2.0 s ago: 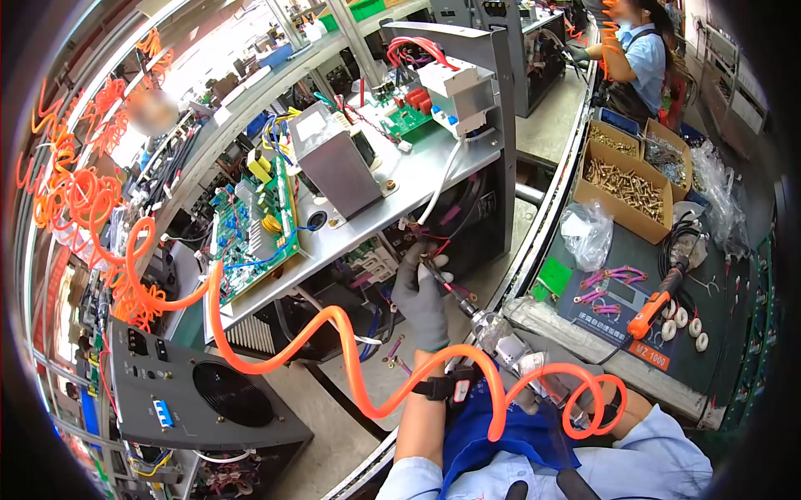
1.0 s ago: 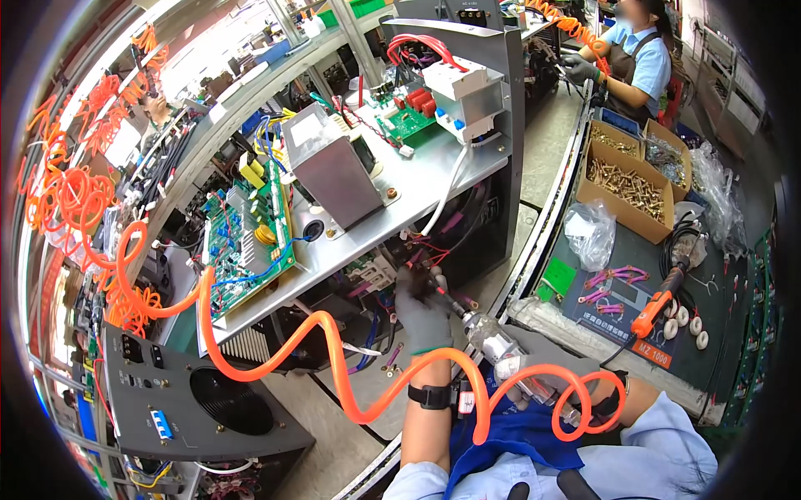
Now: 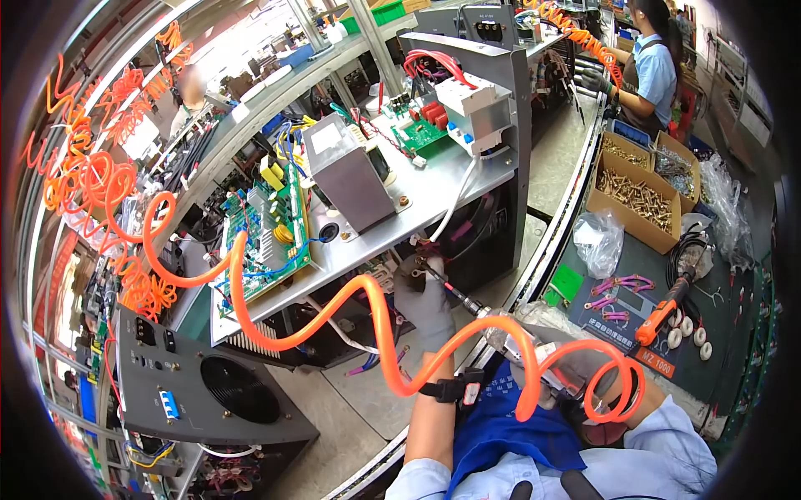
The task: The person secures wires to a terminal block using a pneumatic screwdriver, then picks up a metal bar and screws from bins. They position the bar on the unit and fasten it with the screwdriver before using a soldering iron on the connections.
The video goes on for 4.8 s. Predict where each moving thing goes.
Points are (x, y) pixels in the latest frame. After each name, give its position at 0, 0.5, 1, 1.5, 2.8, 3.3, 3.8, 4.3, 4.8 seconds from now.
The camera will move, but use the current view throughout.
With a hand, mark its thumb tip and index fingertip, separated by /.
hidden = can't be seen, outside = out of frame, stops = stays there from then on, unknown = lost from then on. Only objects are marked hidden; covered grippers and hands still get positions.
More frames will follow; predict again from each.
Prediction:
silver pneumatic screwdriver: (511, 344) (487, 356) (505, 338) (499, 333) (489, 337) (492, 331) (491, 329) (503, 311) (503, 311)
orange coiled air hose: (363, 285) (305, 335) (342, 375) (321, 356) (309, 335) (306, 338) (298, 355) (310, 328) (307, 330)
left hand: (429, 259)/(418, 256) (434, 260)/(436, 255) (434, 247)/(443, 244) (443, 248)/(445, 240) (454, 240)/(455, 240) (456, 241)/(457, 236) (455, 233)/(462, 227) (450, 226)/(457, 220) (452, 222)/(459, 218)
right hand: (513, 376)/(494, 359) (484, 375)/(471, 356) (492, 344)/(479, 330) (487, 345)/(483, 327) (475, 358)/(471, 330) (480, 348)/(476, 321) (471, 347)/(477, 314) (488, 330)/(490, 304) (485, 331)/(489, 308)

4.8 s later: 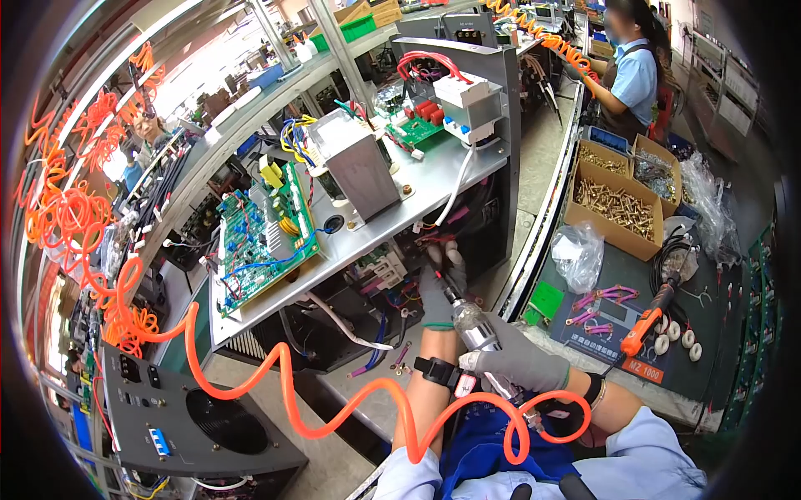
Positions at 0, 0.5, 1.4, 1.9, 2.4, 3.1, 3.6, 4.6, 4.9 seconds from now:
silver pneumatic screwdriver: (481, 340) (482, 342) (457, 374) (462, 382) (450, 390) (471, 397) (494, 404) (553, 414) (548, 413)
orange coiled air hose: (285, 369) (299, 350) (282, 382) (291, 383) (283, 392) (301, 389) (320, 393) (341, 427) (341, 424)
left hand: (427, 248)/(433, 243) (425, 284)/(430, 269) (470, 420)/(490, 415) (457, 407)/(470, 405) (383, 298)/(403, 286) (380, 308)/(408, 294) (376, 309)/(412, 302) (525, 337)/(523, 323) (454, 371)/(442, 363)
right hand: (463, 363)/(467, 337) (463, 366)/(467, 341) (442, 396)/(442, 370) (453, 406)/(443, 370) (438, 417)/(437, 380) (463, 425)/(454, 390) (484, 441)/(478, 384) (546, 450)/(539, 411) (550, 446)/(536, 420)

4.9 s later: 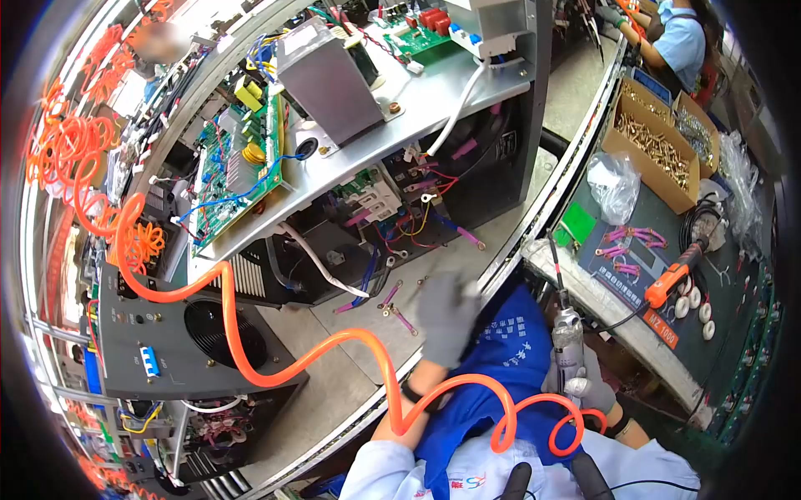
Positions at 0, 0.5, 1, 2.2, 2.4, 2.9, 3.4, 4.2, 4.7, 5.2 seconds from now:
silver pneumatic screwdriver: (569, 350) (512, 367) (523, 365) (523, 327) (516, 323) (502, 306) (497, 301) (482, 302) (477, 294) (483, 289)
orange coiled air hose: (344, 335) (330, 336) (333, 334) (343, 284) (334, 267) (327, 232) (320, 231) (300, 239) (255, 300) (255, 303)
left hand: (475, 284)/(462, 273) (387, 315)/(382, 310) (426, 272)/(444, 267) (432, 194)/(439, 192) (432, 194)/(429, 190) (426, 194)/(425, 186) (432, 190)/(434, 186) (442, 180)/(443, 186) (436, 168)/(446, 169) (451, 158)/(455, 164)
right hand: (567, 389)/(555, 355) (509, 415)/(496, 365) (521, 413)/(504, 355) (520, 373)/(509, 319) (506, 357)/(492, 311) (497, 327)/(480, 305) (501, 312)/(477, 300) (474, 318)/(466, 304) (460, 323)/(464, 296) (463, 310)/(463, 283)

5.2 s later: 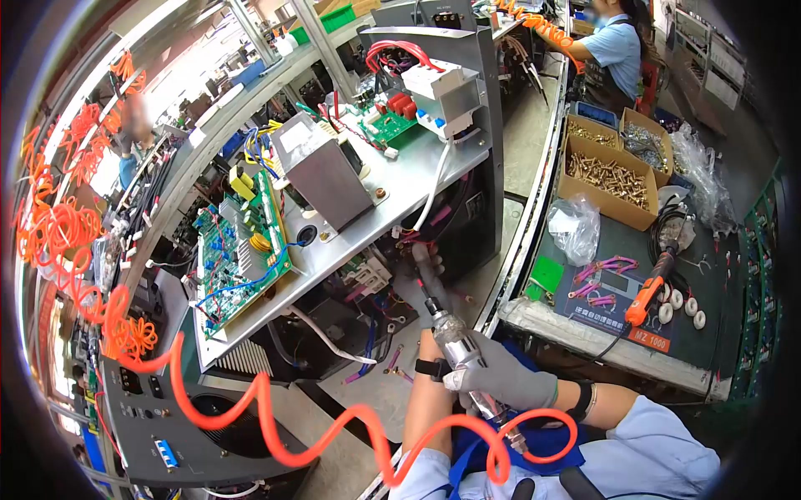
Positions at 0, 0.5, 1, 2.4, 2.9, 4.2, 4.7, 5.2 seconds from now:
silver pneumatic screwdriver: (466, 360) (466, 354) (470, 352) (465, 355) (471, 354) (545, 328) (515, 243) (512, 248)
orange coiled air hose: (265, 400) (273, 370) (262, 407) (268, 383) (294, 359) (301, 361) (303, 245) (298, 272)
left hand: (418, 246)/(423, 249) (432, 262)/(440, 265) (434, 280)/(444, 281) (483, 406)/(484, 396) (481, 394)/(487, 378) (387, 377)/(375, 373) (466, 396)/(464, 377) (455, 339)/(445, 318)
right hand: (450, 382)/(447, 357) (452, 379)/(450, 346) (464, 380)/(453, 356) (457, 382)/(448, 358) (464, 384)/(454, 354) (530, 343)/(535, 320) (491, 257)/(515, 248) (491, 260)/(523, 247)

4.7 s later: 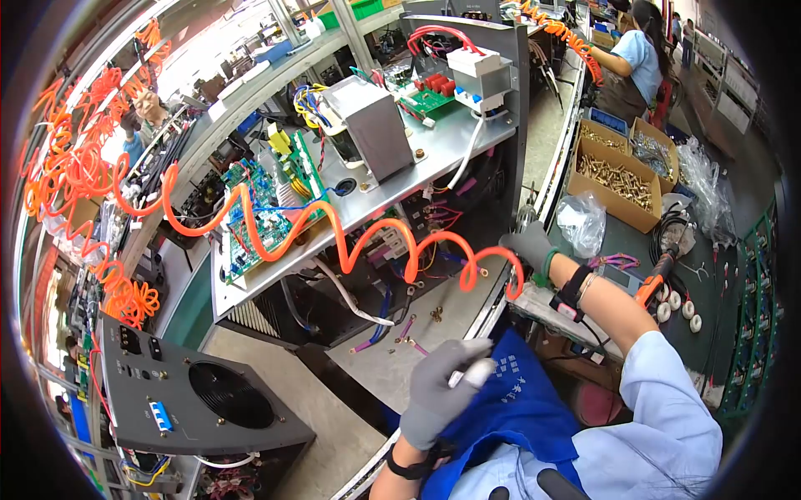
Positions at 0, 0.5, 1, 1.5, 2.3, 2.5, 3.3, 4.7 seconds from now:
silver pneumatic screwdriver: (526, 231) (523, 236) (497, 268) (483, 289) (480, 297) (477, 297) (477, 297) hidden
orange coiled air hose: (325, 212) (318, 239) (300, 248) (283, 284) (281, 323) (393, 312) stops
left hand: (482, 362)/(480, 343) (470, 310)/(461, 289) (423, 312)/(417, 300) (417, 335)/(412, 330) (454, 339)/(449, 358) (452, 341)/(443, 354) (411, 373)/(416, 371) outside
right hand: (503, 241)/(525, 236) (503, 244)/(533, 236) (476, 270)/(483, 273) (492, 317)/(480, 299) (481, 328)/(464, 307) (477, 328)/(464, 311) (430, 283)/(431, 249) (378, 460)/(365, 448)

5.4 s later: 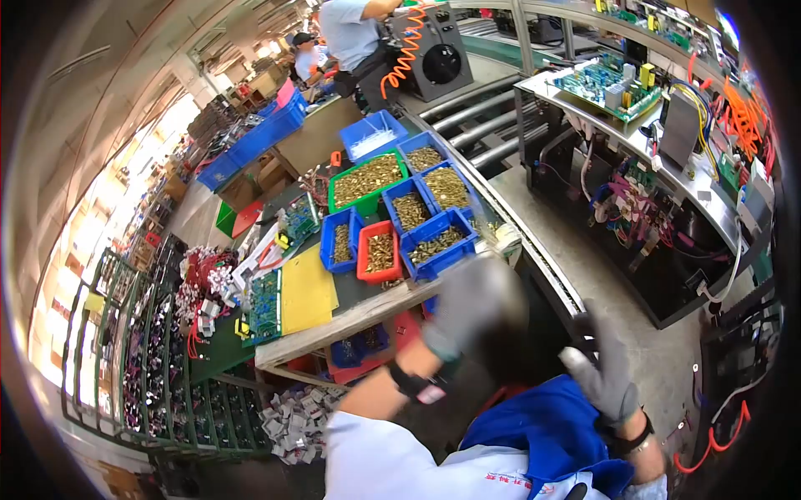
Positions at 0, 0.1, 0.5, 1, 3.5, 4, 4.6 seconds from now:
slim tape-wrapped hand tool: hidden (536, 297) (591, 357) (567, 298) hidden hidden hidden
left hand: (489, 273)/(494, 267) (529, 322)/(532, 311) (354, 237)/(337, 237) (368, 207)/(369, 204) unknown
right hand: (573, 353)/(591, 308) (545, 357)/(555, 320) (588, 379)/(582, 370) (578, 324)/(573, 318) unknown

